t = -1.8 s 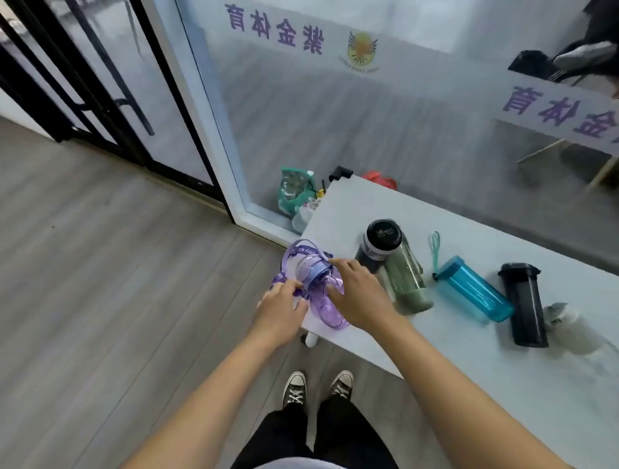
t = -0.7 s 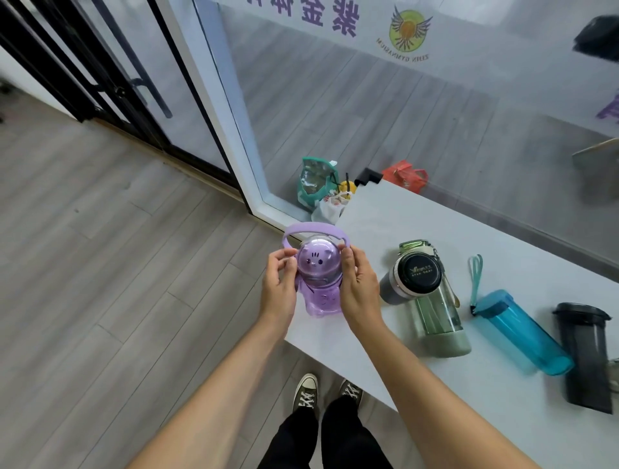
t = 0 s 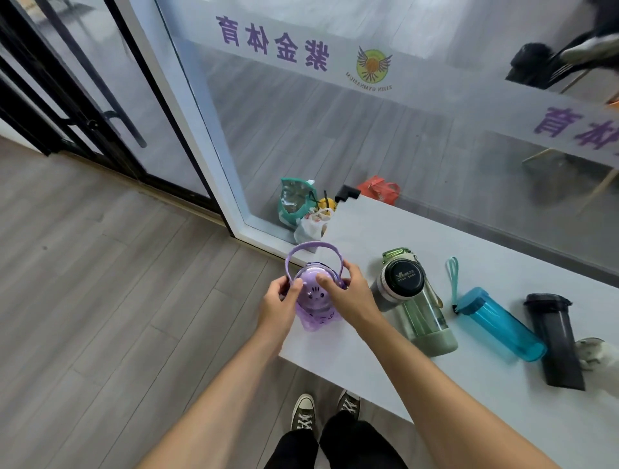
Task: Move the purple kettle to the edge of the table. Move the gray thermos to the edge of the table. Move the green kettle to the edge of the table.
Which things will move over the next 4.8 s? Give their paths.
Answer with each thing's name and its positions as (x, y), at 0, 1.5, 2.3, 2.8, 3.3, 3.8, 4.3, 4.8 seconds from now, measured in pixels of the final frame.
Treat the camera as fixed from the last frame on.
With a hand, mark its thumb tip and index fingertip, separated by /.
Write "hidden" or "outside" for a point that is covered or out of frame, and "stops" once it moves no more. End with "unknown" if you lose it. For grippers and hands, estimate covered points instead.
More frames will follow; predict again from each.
purple bottle with handle and strap: (316, 295) (375, 199) stops
gray thermos with black lid and pale band: (398, 283) (398, 283) (398, 283) (397, 279) (442, 212) (440, 212) (435, 215) (435, 215)
green translucent bottle: (424, 309) (424, 309) (424, 309) (424, 309) (424, 309) (424, 309) (424, 309) (414, 300)
left hand: (303, 278)/(298, 277) (366, 183)/(373, 175) (373, 273)/(391, 252) (370, 281)/(391, 259) (404, 224)/(428, 200) (412, 224)/(432, 201) (397, 236)/(400, 218) (397, 290)/(407, 278)
right hand: (319, 274)/(337, 261) (380, 185)/(398, 179) (428, 267)/(422, 250) (391, 289)/(408, 253) (438, 220)/(460, 186) (438, 216)/(453, 192) (437, 234)/(465, 215) (406, 284)/(422, 269)

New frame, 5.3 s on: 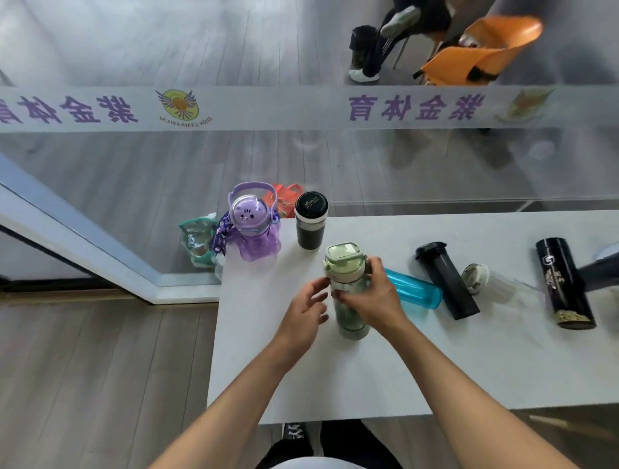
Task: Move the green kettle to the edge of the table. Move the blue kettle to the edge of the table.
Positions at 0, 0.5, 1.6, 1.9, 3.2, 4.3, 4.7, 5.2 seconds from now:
green translucent bottle: (348, 287) (349, 255) (366, 207) (372, 209) stops
teal blue bottle with wrist loop: (414, 290) (414, 290) (414, 290) (414, 290) (421, 272) (429, 269) (427, 270) (419, 273)
smoky black plastic bottle: (447, 280) (447, 280) (447, 280) (447, 280) (447, 280) (440, 218) (431, 214) (429, 216)
left hand: (320, 307)/(331, 280) (322, 294)/(332, 255) (352, 241)/(351, 208) (358, 240)/(357, 206) (424, 290)/(410, 257) (419, 244)/(420, 232) (434, 268)/(421, 249) (434, 290)/(409, 254)
right hand: (332, 293)/(356, 262) (340, 269)/(356, 236) (359, 219)/(376, 191) (363, 218)/(383, 193) (412, 295)/(420, 258) (436, 219)/(443, 193) (434, 220)/(443, 194) (445, 264)/(445, 234)

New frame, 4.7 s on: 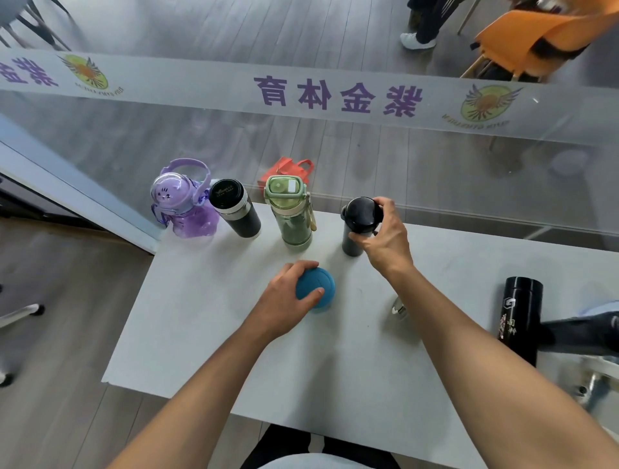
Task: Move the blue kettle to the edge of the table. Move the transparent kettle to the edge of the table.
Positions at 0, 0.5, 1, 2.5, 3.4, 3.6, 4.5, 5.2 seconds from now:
teal blue bottle with wrist loop: (315, 289) (312, 289) (366, 275) (440, 247) (440, 247) (440, 247) (441, 246) (428, 238)
transparent bottle with beige lid: (401, 309) (401, 309) (401, 309) (419, 318) (488, 306) (502, 302) (499, 250) (487, 244)
left hand: (320, 289)/(317, 264) (319, 312)/(308, 266) (357, 296)/(354, 263) (397, 320)/(401, 294) (469, 320)/(485, 291) (486, 317)/(506, 288) (447, 256)/(453, 222) (438, 248)/(443, 214)
right hand: (351, 233)/(372, 204) (348, 285)/(362, 251) (377, 296)/(385, 267) (417, 346)/(425, 301) (476, 327)/(497, 288) (490, 323)/(508, 280) (491, 266)/(518, 238) (479, 257)/(511, 234)

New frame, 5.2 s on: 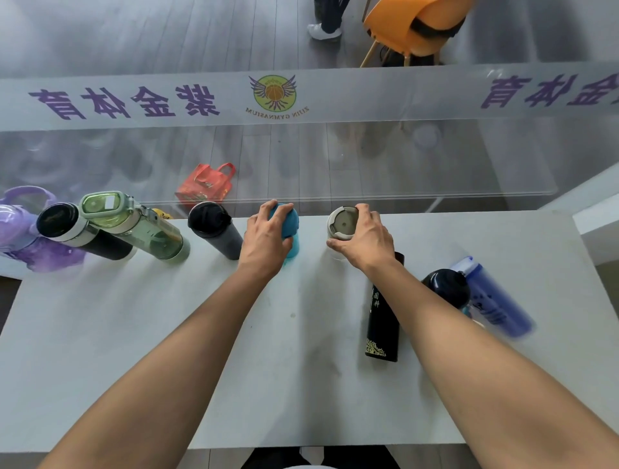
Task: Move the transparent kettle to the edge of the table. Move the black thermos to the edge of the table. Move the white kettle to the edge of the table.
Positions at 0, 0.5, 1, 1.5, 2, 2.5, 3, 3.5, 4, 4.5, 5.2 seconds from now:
black thermos with flip lid: (446, 288) (446, 288) (430, 289) (430, 254) (409, 227) stops
indigo bottle with white lid: (493, 299) (493, 299) (493, 299) (493, 299) (493, 299) (493, 299) (489, 279) (485, 265) (507, 226) (494, 231) (486, 232)
white-lidded clear bottle with blue straw: (459, 350) (459, 350) (459, 350) (459, 350) (459, 350) (459, 350) (459, 350) (459, 350) (459, 350) (459, 350) (534, 311)
long black flask with gold pattern: (384, 314) (384, 314) (394, 312) (395, 300) (381, 311) (381, 308) (372, 322) stops
left hand: (288, 239)/(288, 206) (334, 292)/(336, 260) (391, 336)/(393, 302) (393, 346)/(402, 305) (369, 355)/(389, 317) (391, 331)/(396, 298) (376, 239)/(367, 198) (371, 229)/(364, 198) (443, 302)/(432, 278) (461, 345)/(440, 314) (519, 325)/(513, 299)
right hand: (328, 241)/(357, 213) (392, 278)/(411, 253) (424, 310)/(461, 262) (434, 265)/(448, 227) (407, 235)/(422, 199) (465, 241)/(485, 222) (476, 290)/(489, 267) (473, 282)/(484, 256) (479, 247)/(501, 220) (475, 260)/(500, 232) (549, 299)/(527, 305)

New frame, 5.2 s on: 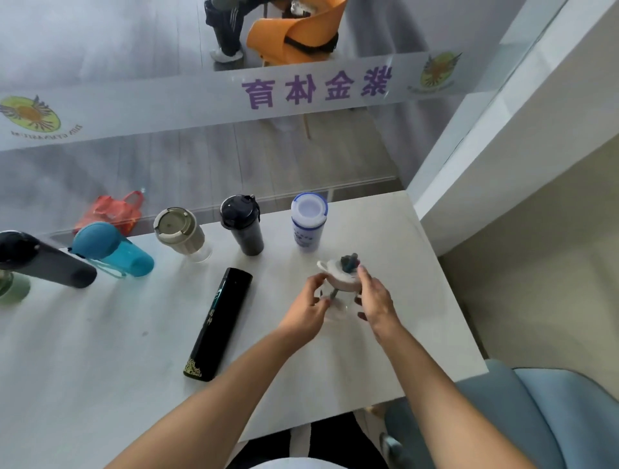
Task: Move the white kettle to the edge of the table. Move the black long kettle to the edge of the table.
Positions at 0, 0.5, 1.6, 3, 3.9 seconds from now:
white-lidded clear bottle with blue straw: (341, 282) (375, 224) (371, 217) (371, 217) (377, 210)
long black flask with gold pattern: (218, 324) (218, 324) (225, 308) (391, 261) (416, 196)
left hand: (326, 298)/(326, 275) (363, 256)/(363, 234) (223, 328)/(204, 303) (360, 277)/(367, 250) (378, 222)/(382, 199)
right hand: (358, 269)/(353, 279) (379, 226)/(387, 220) (288, 306)/(296, 297) (378, 274)/(402, 251) (408, 206)/(427, 187)

